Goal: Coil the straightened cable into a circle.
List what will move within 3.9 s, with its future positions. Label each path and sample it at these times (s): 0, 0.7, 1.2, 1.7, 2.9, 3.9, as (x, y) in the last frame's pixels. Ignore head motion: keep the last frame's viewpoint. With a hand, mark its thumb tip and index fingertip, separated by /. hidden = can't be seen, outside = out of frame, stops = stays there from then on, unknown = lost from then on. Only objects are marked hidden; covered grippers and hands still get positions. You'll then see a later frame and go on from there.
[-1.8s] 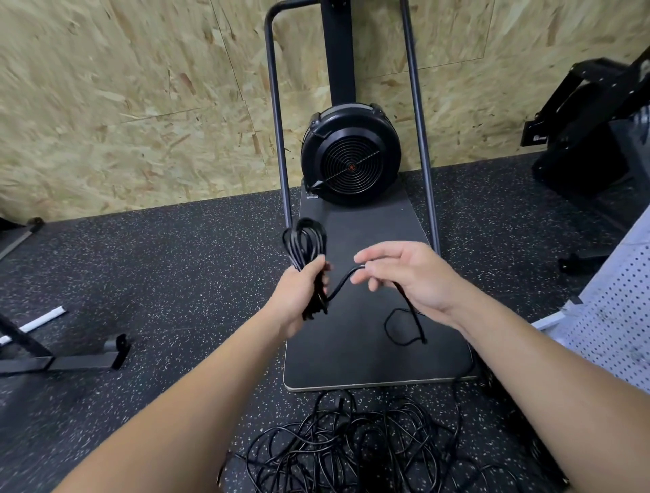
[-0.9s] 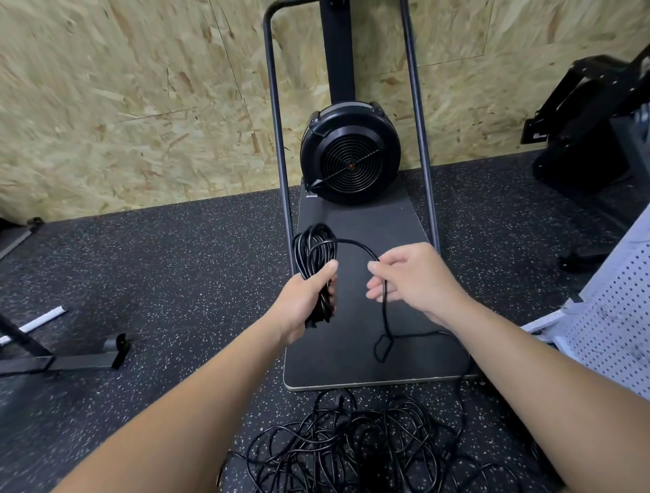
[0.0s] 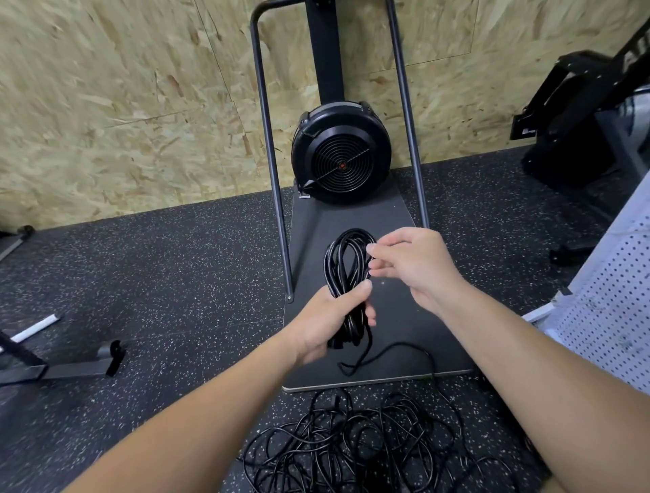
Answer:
black power cable: (348, 284) (288, 252) (297, 258) (330, 275) (342, 278) (330, 283)
left hand: (370, 285)/(370, 301) (311, 244)/(309, 253) (319, 262)/(323, 263) (353, 287)/(355, 285) (369, 292)/(370, 289) (351, 296)/(349, 298)
right hand: (370, 250)/(378, 248) (360, 282)/(368, 297) (344, 277)/(339, 280) (356, 275)/(366, 269) (370, 241)/(372, 262) (344, 255)/(353, 274)

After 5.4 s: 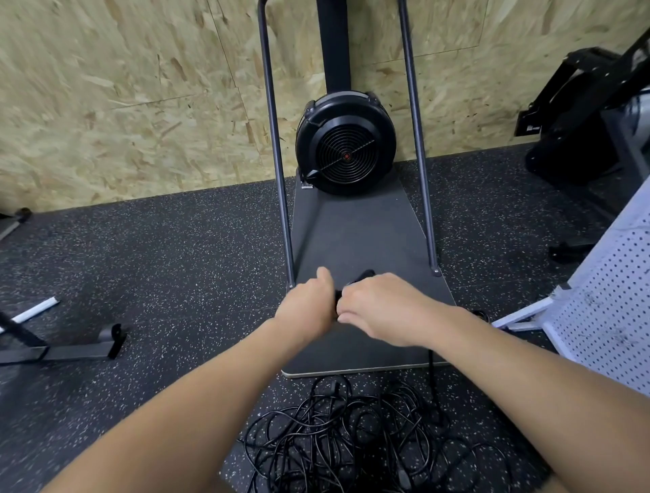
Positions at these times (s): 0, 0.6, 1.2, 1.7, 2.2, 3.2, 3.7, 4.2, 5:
black power cable: (345, 290) (367, 306) (392, 304) (347, 270) (369, 318) (349, 263) (370, 304) (389, 304) (349, 302)
left hand: (331, 306)/(323, 290) (362, 316)/(346, 299) (374, 322)/(371, 291) (334, 297)/(325, 285) (363, 332)/(342, 312) (340, 284)/(326, 274) (361, 315)/(352, 291) (385, 321)/(371, 286) (352, 318)/(333, 295)
right hand: (338, 311)/(350, 319) (351, 282)/(360, 293) (400, 306)/(400, 308) (358, 309)/(369, 326) (352, 299)/(367, 305) (376, 295)/(380, 318) (358, 274)/(375, 290) (387, 275)/(393, 278) (352, 292)/(373, 301)

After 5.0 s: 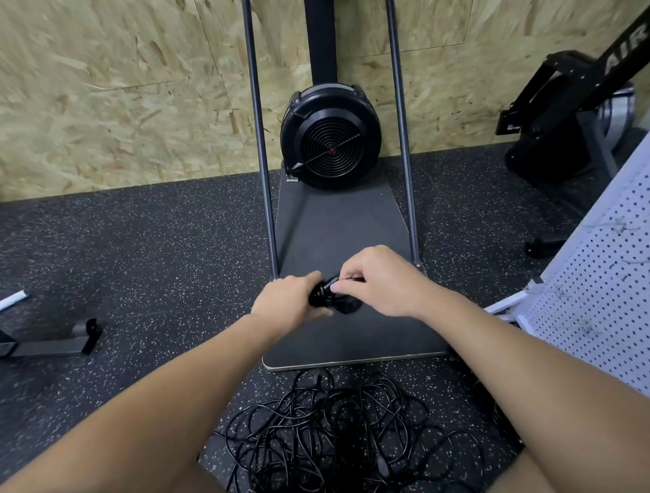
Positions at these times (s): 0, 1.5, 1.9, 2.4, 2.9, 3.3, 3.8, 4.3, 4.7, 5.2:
black power cable: (330, 295) (364, 315) (368, 301) (342, 261) (344, 284) (342, 288) (344, 298) (317, 276) (313, 273) (322, 276)
left hand: (333, 310)/(315, 288) (354, 328)/(356, 295) (363, 325)/(354, 299) (344, 282)/(329, 257) (353, 274)/(350, 260) (341, 268)/(343, 267) (349, 284)/(359, 288) (313, 256)/(323, 264) (308, 255)/(318, 259) (317, 259)/(328, 261)
right hand: (332, 284)/(353, 294) (346, 274)/(357, 286) (375, 278)/(380, 286) (356, 278)/(349, 262) (349, 249)/(348, 257) (347, 261)/(349, 260) (356, 274)/(358, 274) (374, 266)/(349, 252) (355, 242)/(349, 238) (355, 238)/(345, 240)

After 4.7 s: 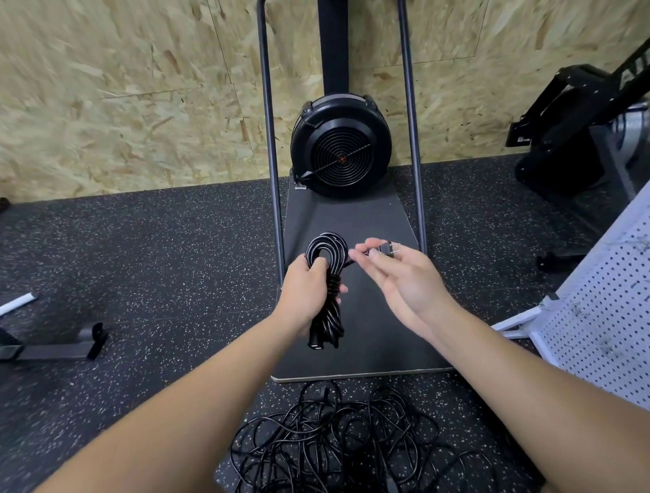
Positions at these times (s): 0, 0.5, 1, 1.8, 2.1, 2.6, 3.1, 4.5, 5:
black power cable: (328, 287) (337, 290) (340, 290) (365, 303) (370, 315) (377, 313) (377, 315) (367, 297) (372, 301)
left hand: (323, 268)/(332, 271) (332, 272)/(343, 275) (341, 275)/(339, 274) (342, 279)/(372, 269) (361, 287)/(372, 279) (363, 291)/(364, 288) (370, 297)/(375, 285) (366, 268)/(372, 284) (376, 275)/(385, 274)
right hand: (372, 256)/(366, 252) (372, 252)/(361, 254) (350, 267)/(359, 291) (369, 287)/(389, 305) (376, 302)/(393, 318) (379, 286)/(389, 303) (381, 289)/(386, 303) (374, 256)/(366, 268) (375, 251)/(370, 274)

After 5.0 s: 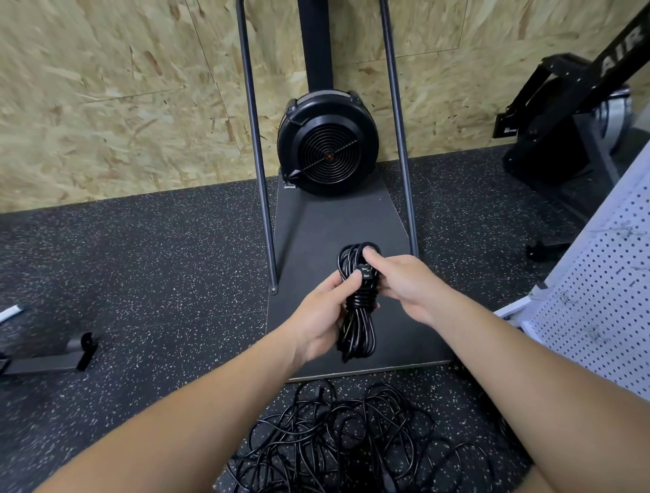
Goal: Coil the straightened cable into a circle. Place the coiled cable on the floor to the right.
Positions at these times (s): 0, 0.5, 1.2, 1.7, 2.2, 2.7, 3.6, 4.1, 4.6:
black power cable: (359, 299) (349, 291) (363, 307) (352, 312) (365, 305) (392, 304) (434, 326) (438, 326) (429, 356)
tangled black cable: (335, 439) (335, 439) (335, 439) (335, 439) (335, 439) (335, 439) (335, 439) (335, 439) (362, 442)
left hand: (361, 273)/(370, 271) (347, 266)/(359, 276) (372, 275)/(374, 286) (359, 295)/(375, 298) (371, 286)/(358, 264) (396, 301)/(398, 290) (429, 344)/(422, 334) (398, 351)/(397, 343) (338, 421)/(349, 401)
right hand: (360, 248)/(357, 272) (357, 265)/(358, 253) (359, 241)/(369, 258) (350, 274)/(339, 261) (352, 250)/(353, 264) (368, 252)/(380, 257) (436, 346)/(438, 334) (431, 350)/(430, 337) (369, 434)/(364, 406)

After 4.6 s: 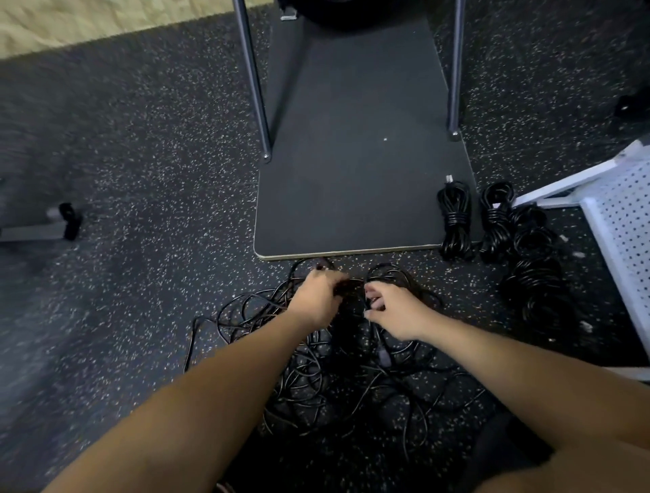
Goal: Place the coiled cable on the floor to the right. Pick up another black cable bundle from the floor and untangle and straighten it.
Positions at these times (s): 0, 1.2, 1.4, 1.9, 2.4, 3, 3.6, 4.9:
tangled black cable: (340, 335) (98, 483) hidden hidden hidden hidden hidden hidden
left hand: (333, 300)/(347, 281) (309, 132)/(309, 118) (329, 171)/(330, 130) (283, 95)/(309, 129) (269, 91)/(287, 118) (309, 105)/(313, 144) (294, 111)/(303, 96) (264, 78)/(283, 82)
right hand: (366, 314)/(364, 287) outside outside (344, 73)/(332, 76) (342, 138)/(349, 164) (371, 105)/(363, 99) (340, 188)/(338, 201) (296, 186)/(292, 208)

